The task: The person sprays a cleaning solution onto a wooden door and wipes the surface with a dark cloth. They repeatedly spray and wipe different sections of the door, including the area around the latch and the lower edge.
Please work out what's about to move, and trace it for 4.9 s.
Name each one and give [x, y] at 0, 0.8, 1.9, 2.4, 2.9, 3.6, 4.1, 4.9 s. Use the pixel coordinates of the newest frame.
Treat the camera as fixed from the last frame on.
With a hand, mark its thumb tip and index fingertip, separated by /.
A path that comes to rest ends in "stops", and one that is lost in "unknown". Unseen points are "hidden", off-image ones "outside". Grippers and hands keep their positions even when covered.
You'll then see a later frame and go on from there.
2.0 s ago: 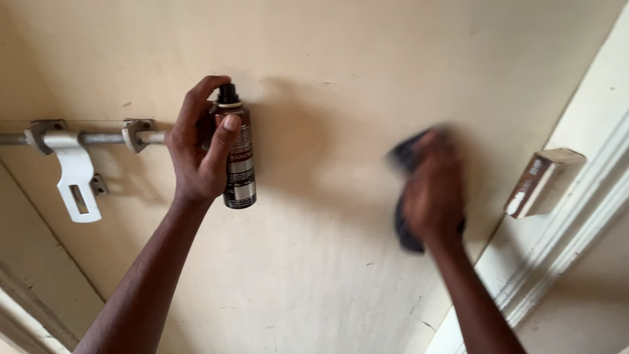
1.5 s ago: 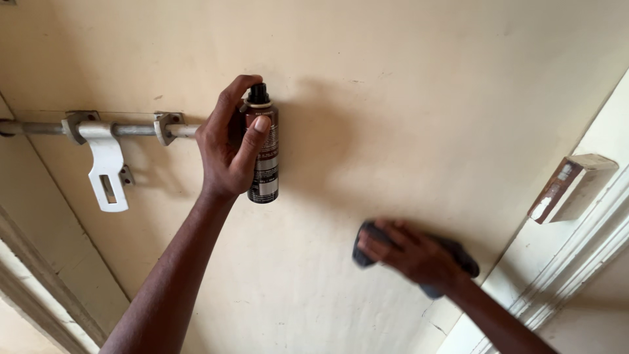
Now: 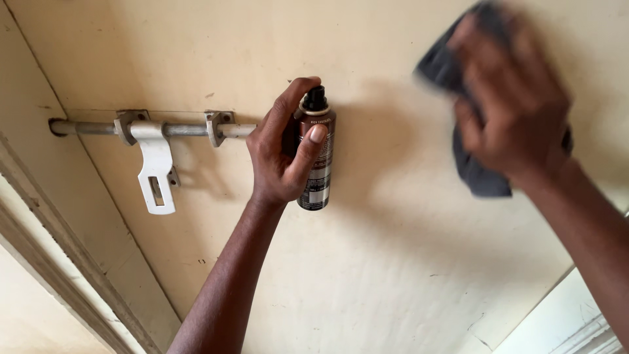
brown and black spray can: [313, 150] [308, 147] [300, 148] [299, 149] [297, 168] [243, 234] [208, 261] outside
dark grey cloth: [486, 100] [447, 99] [512, 49] [490, 48] [419, 223] [340, 175] [303, 178] [395, 189]
left hand: [321, 124]/[309, 80] [315, 117]/[300, 71] [315, 110]/[301, 70] [310, 114]/[296, 74] [295, 136]/[279, 101] [241, 214]/[224, 188] [203, 239]/[187, 208] [191, 353]/[179, 329]
right hand: [461, 100]/[454, 59] [425, 103]/[417, 56] [488, 39]/outside [462, 46]/outside [384, 218]/[348, 204] [295, 169]/[270, 146] [265, 166]/[243, 140] [378, 177]/[383, 147]

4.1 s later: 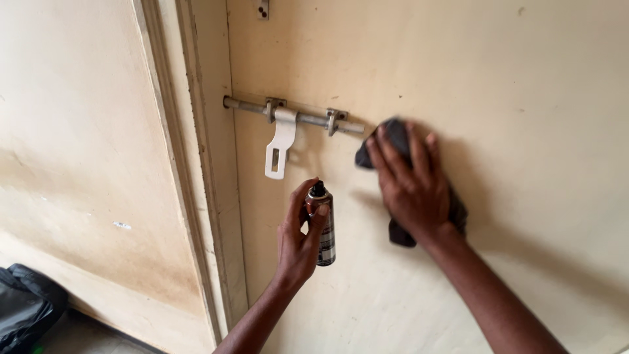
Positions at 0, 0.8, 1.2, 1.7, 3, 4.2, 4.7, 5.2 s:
brown and black spray can: [321, 224] [283, 322] [280, 320] [296, 325] [302, 352] [268, 335] [282, 312] [303, 265]
dark grey cloth: [409, 182] [489, 212] [463, 242] [441, 260] [561, 208] [404, 283] [450, 225] [477, 230]
left hand: [324, 206]/[315, 180] [272, 298]/[263, 278] [264, 298]/[257, 275] [282, 300]/[275, 279] [289, 323]/[286, 301] [258, 307]/[255, 290] [270, 286]/[267, 268] [295, 244]/[288, 223]
right hand: [378, 165]/[370, 140] [475, 198]/[487, 174] [439, 224]/[422, 211] [425, 245]/[417, 227] [552, 185]/[586, 163] [393, 269]/[373, 258] [444, 218]/[438, 196] [467, 216]/[486, 195]

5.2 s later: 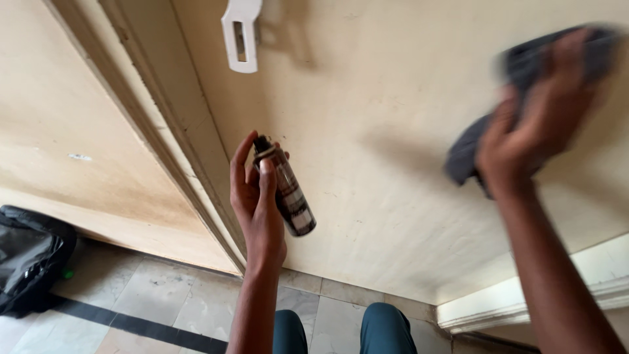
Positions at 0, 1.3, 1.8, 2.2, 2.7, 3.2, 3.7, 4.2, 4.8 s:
brown and black spray can: [284, 187] [425, 99] [434, 110] [429, 109] [431, 109] [429, 113] [553, 106] [564, 103] [566, 104]
dark grey cloth: [526, 106] [536, 194] outside outside outside outside outside outside outside
left hand: [267, 161]/[252, 133] [457, 76]/[450, 31] [459, 72]/[447, 34] [448, 75]/[434, 39] [444, 83]/[426, 45] [442, 89]/[424, 50] [608, 86]/[616, 44] [616, 85]/[618, 47] [612, 89]/[615, 46]
right hand: [512, 86]/[555, 46] [534, 174]/[581, 160] outside outside outside outside outside outside outside

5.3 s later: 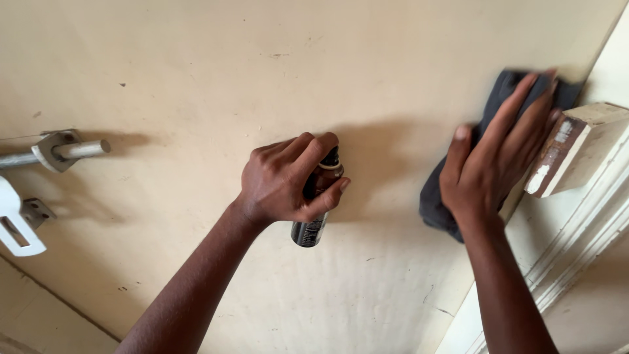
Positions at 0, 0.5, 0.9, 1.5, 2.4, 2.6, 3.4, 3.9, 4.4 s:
brown and black spray can: [317, 198] [315, 201] [312, 199] [307, 209] [224, 209] [220, 210] [217, 219] [213, 231] [209, 232]
dark grey cloth: [488, 152] [422, 236] [401, 206] [433, 131] [365, 133] [354, 137] [310, 204] [315, 131] [298, 127]
left hand: [342, 175]/[329, 150] [341, 176]/[329, 150] [336, 175]/[323, 148] [329, 184]/[316, 153] [234, 183]/[215, 153] [230, 182]/[214, 152] [229, 188]/[215, 162] [226, 201]/[219, 170] [221, 201]/[216, 173]
right hand: [466, 124]/[532, 83] [397, 233]/[382, 216] [363, 193]/[351, 168] [394, 131]/[365, 102] [335, 122]/[293, 92] [327, 138]/[302, 104] [280, 203]/[264, 183] [289, 121]/[276, 74] [272, 124]/[256, 89]

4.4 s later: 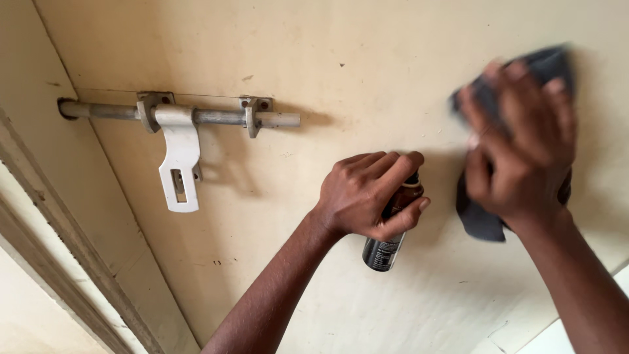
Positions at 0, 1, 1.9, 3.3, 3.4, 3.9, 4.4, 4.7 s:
brown and black spray can: [395, 223] [394, 222] [390, 223] [330, 299] [349, 292] [371, 285] outside outside
dark grey cloth: [513, 141] [579, 227] [504, 184] [363, 232] [369, 231] [408, 238] [391, 339] [377, 348]
left hand: [421, 195]/[414, 167] [421, 200]/[414, 173] [419, 204]/[409, 167] [315, 270]/[301, 236] [337, 261]/[324, 226] [377, 252]/[362, 221] outside/[338, 294] outside/[348, 314]
right hand: [479, 132]/[470, 96] [556, 212]/[579, 175] [463, 179]/[442, 154] [326, 218]/[310, 196] [333, 218]/[316, 193] [401, 234]/[464, 209] [390, 310]/[404, 300] outside/[395, 318]

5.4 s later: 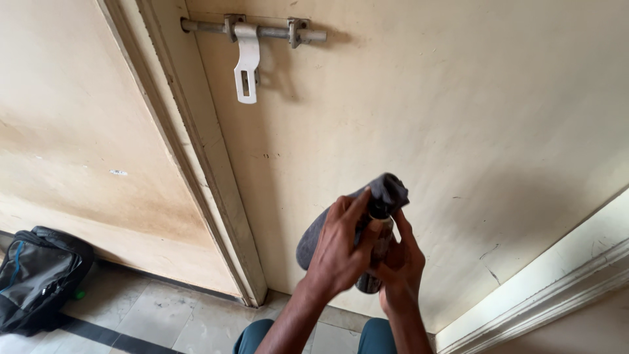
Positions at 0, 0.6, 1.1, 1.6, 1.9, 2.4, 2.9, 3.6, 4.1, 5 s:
brown and black spray can: [375, 248] [385, 235] [376, 241] [397, 251] [419, 241] [425, 264] [479, 261] [544, 269] [523, 277] [514, 291]
dark grey cloth: [352, 218] [350, 212] [331, 233] [325, 217] [345, 85] [355, 160] [433, 46] [417, 131] [431, 102] [432, 168]
left hand: [377, 222]/[367, 189] [361, 218]/[336, 182] [337, 230]/[322, 204] [338, 215]/[313, 186] [351, 103]/[359, 60] [350, 170]/[396, 175] [431, 74]/[472, 35] [417, 140]/[456, 131] [421, 112]/[461, 93] [425, 176]/[464, 167]
right hand: [367, 258]/[395, 206] [398, 232]/[398, 191] [399, 227]/[392, 195] [415, 232]/[394, 199] [422, 218]/[444, 192] [421, 246]/[452, 219] [476, 242]/[522, 220] [551, 247]/[598, 234] [533, 256]/[564, 242] [525, 270]/[552, 249]

